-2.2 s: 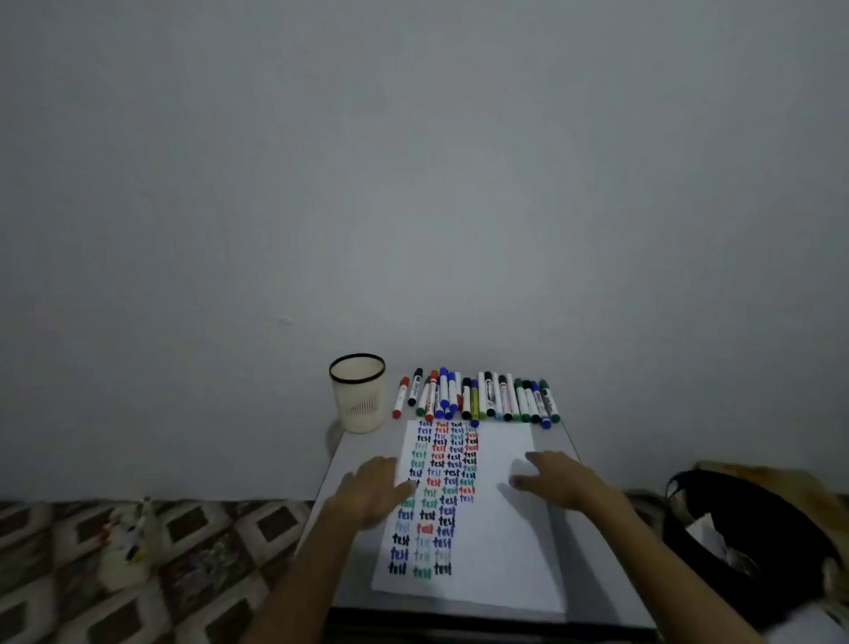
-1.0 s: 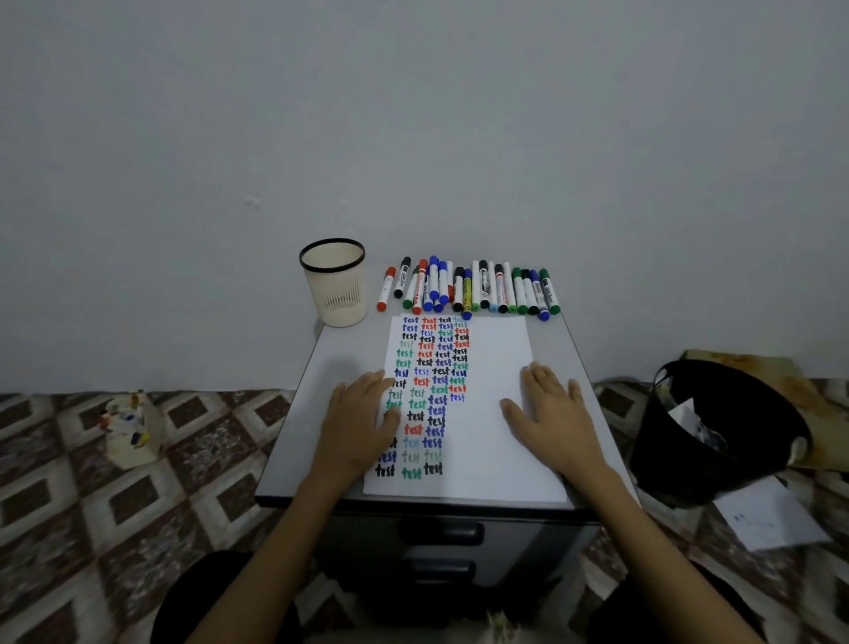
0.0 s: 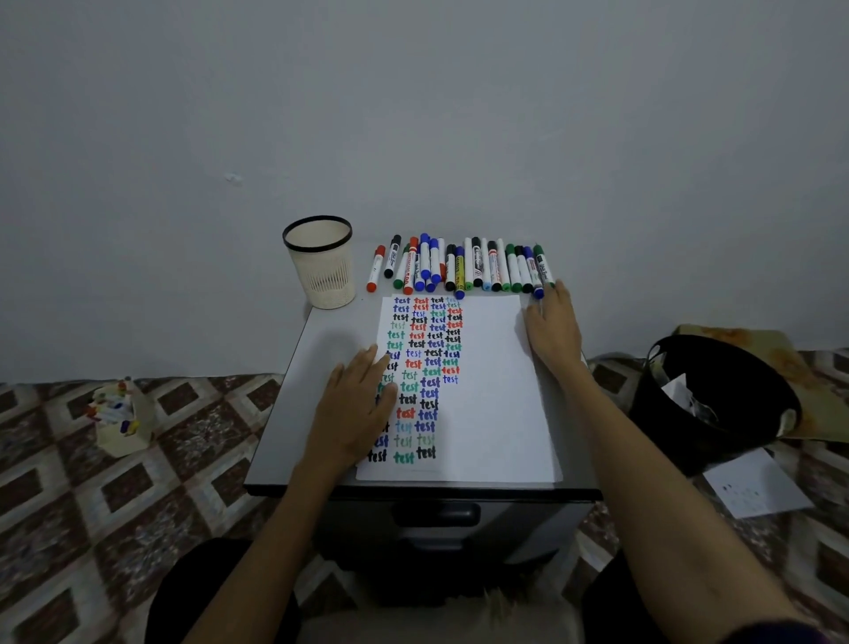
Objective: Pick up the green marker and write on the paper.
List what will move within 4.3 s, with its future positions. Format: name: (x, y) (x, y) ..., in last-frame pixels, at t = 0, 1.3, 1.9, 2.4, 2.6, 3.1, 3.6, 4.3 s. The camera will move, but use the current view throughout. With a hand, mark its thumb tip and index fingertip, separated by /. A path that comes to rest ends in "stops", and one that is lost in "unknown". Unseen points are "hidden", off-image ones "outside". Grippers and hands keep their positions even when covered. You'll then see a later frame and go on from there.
green whiteboard marker: (544, 267) (556, 280) (442, 374) (473, 369) (473, 366) (506, 357) (498, 341) (480, 348)
left hand: (392, 382)/(386, 351) (396, 382)/(386, 350) (423, 384)/(420, 353) (436, 378)/(444, 370) (441, 383)/(441, 379) (392, 386)/(411, 359) (391, 389)/(404, 370) (395, 394)/(405, 380)
right hand: (535, 299)/(540, 281) (578, 296)/(579, 284) (486, 362)/(479, 351) (450, 370)/(445, 369) (451, 366)/(443, 367) (477, 343)/(489, 348) (455, 356)/(473, 355) (446, 367)/(460, 363)

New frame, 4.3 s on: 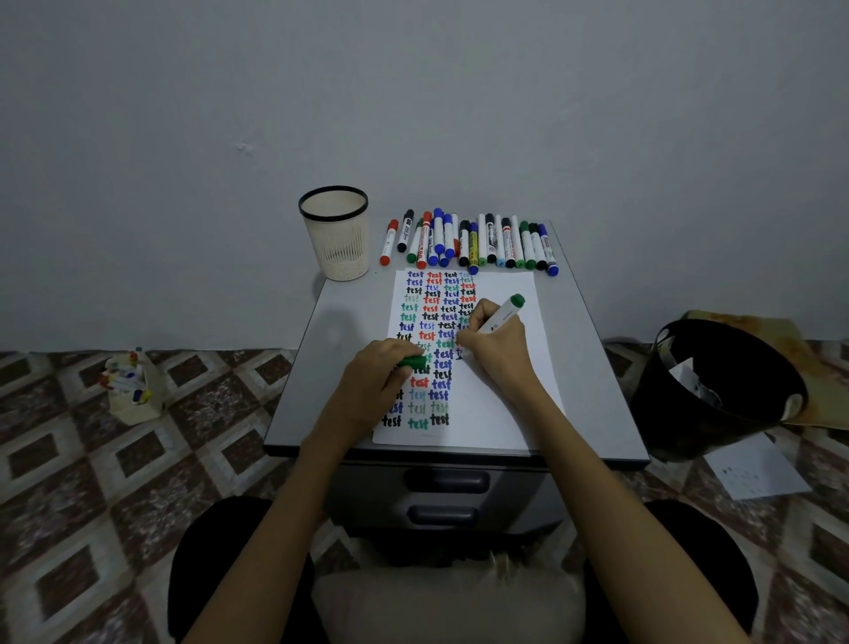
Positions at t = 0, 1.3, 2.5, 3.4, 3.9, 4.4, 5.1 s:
green whiteboard marker: (496, 320) (505, 318) (497, 317) (454, 357) (439, 372) (458, 344) (457, 346)
left hand: (409, 364)/(419, 351) (409, 367)/(417, 350) (413, 356)/(419, 340) (403, 359)/(409, 343) (404, 367)/(410, 355) (381, 273)/(318, 239) (371, 249)/(308, 217)
right hand: (460, 339)/(475, 335) (467, 341)/(487, 334) (480, 315)/(472, 308) (441, 369)/(440, 352) (434, 374)/(435, 371) (457, 351)/(451, 339) (453, 347)/(448, 337)

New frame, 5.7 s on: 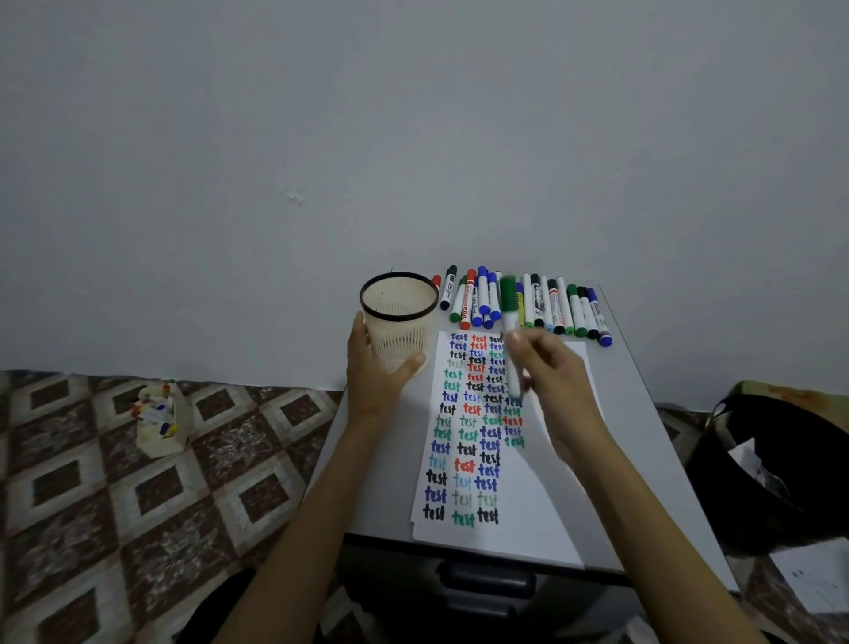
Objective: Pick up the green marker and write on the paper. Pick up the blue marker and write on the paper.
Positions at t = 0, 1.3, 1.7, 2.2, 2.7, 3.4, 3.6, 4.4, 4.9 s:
green whiteboard marker: (511, 332) (422, 294) stops
blue whiteboard marker: (598, 316) (594, 304) (604, 321) (546, 374) (551, 422) (604, 423) (589, 431) (573, 412) (572, 411)
left hand: (425, 354)/(368, 313) (421, 359)/(375, 316) (421, 361)/(376, 317) (443, 387)/(416, 349) (522, 450)/(525, 444) (462, 455)/(475, 425) (455, 463)/(468, 432) (450, 479)/(467, 436) (446, 468)/(458, 447)
right hand: (512, 334)/(499, 345) (596, 330)/(601, 314) (622, 347)/(614, 345) (599, 395)/(600, 376) (535, 425)/(526, 427) (568, 400)/(574, 404) (537, 417)/(545, 416) (522, 426)/(540, 430) (523, 424)/(540, 429)

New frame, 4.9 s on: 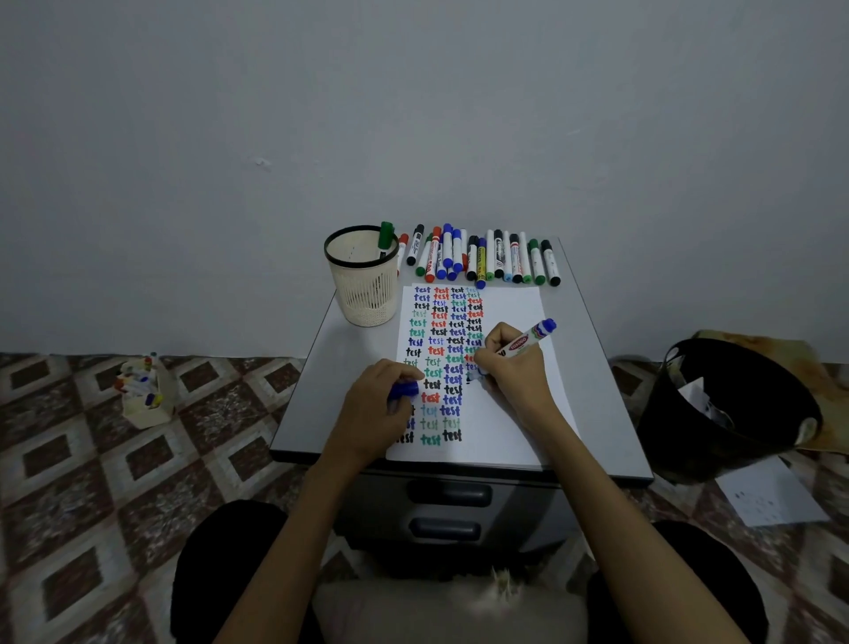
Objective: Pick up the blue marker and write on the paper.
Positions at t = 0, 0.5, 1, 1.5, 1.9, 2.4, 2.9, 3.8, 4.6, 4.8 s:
blue whiteboard marker: (520, 343) (524, 341) (527, 342) (532, 339) (530, 339) (501, 355) (485, 368) (446, 378) (307, 174) (326, 208)
left hand: (407, 397)/(419, 379) (410, 381)/(418, 368) (412, 386)/(417, 370) (413, 390)/(419, 370) (413, 389)/(418, 371) (408, 373)/(415, 359) (434, 373)/(441, 355) (428, 361)/(430, 342) (378, 385)/(375, 368) (375, 385)/(373, 368)
right hand: (478, 358)/(492, 360) (481, 359)/(493, 359) (485, 359)/(498, 359) (495, 357)/(505, 355) (493, 356)/(500, 351) (493, 350)/(498, 348) (477, 360)/(487, 361) (444, 381)/(445, 362) (371, 187)/(386, 179) (374, 231)/(386, 207)

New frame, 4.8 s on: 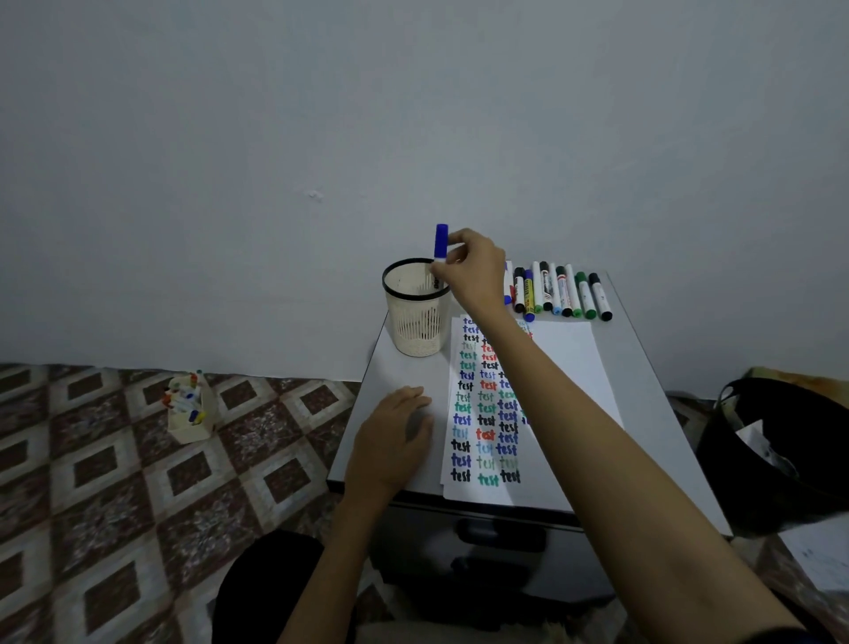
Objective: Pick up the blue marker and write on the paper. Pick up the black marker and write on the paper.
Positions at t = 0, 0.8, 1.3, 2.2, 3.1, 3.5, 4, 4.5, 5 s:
blue whiteboard marker: (439, 259) (439, 279) stops
black whiteboard marker: (600, 296) (600, 296) (600, 293) (565, 352) (534, 426) (539, 432) (545, 433) (546, 408) (583, 408)
left hand: (429, 417)/(425, 400) (427, 418)/(425, 397) (428, 417)/(425, 395) (438, 409)/(429, 381) (505, 434)/(500, 434) (513, 444)/(504, 436) (521, 444)/(509, 440) (502, 427)/(514, 400) (470, 444)/(470, 423)
right hand: (432, 264)/(443, 242) (498, 247)/(500, 238) (602, 323)/(602, 315) (598, 382)/(604, 368) (516, 428)/(515, 419) (522, 431)/(518, 426) (530, 433)/(525, 429) (539, 412)/(542, 387) (543, 404)/(553, 396)

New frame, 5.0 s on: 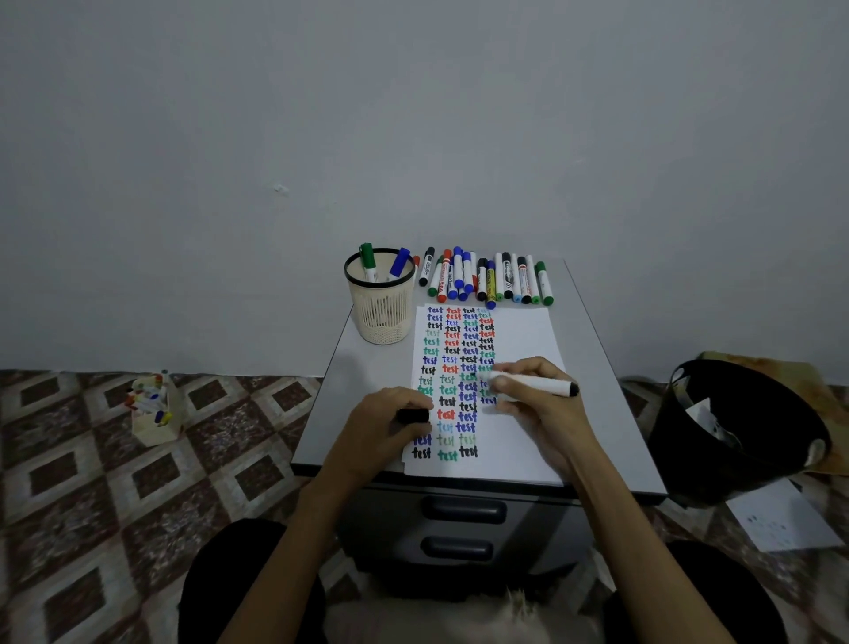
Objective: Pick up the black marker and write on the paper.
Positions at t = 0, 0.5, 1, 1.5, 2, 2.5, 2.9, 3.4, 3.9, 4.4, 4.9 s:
black whiteboard marker: (533, 384) (533, 375) (526, 379) (527, 378) (529, 378) (534, 375) (540, 374) (554, 372) (521, 396) (479, 417) (469, 413)
left hand: (430, 423)/(430, 404) (429, 426)/(428, 404) (429, 423)/(428, 402) (428, 423)/(427, 404) (428, 422)/(426, 404) (428, 423)/(427, 403) (427, 423)/(427, 404) (429, 417)/(431, 399) (439, 417)/(441, 389) (440, 418)/(444, 395) (433, 411)/(438, 389)
right hand: (497, 382)/(506, 374) (489, 380)/(512, 383) (483, 388)/(500, 388) (483, 388)/(500, 389) (488, 388)/(505, 390) (494, 390)/(511, 389) (502, 385)/(518, 385) (503, 362)/(524, 370) (506, 395)/(510, 388) (490, 425)/(489, 412) (468, 414)/(466, 404)

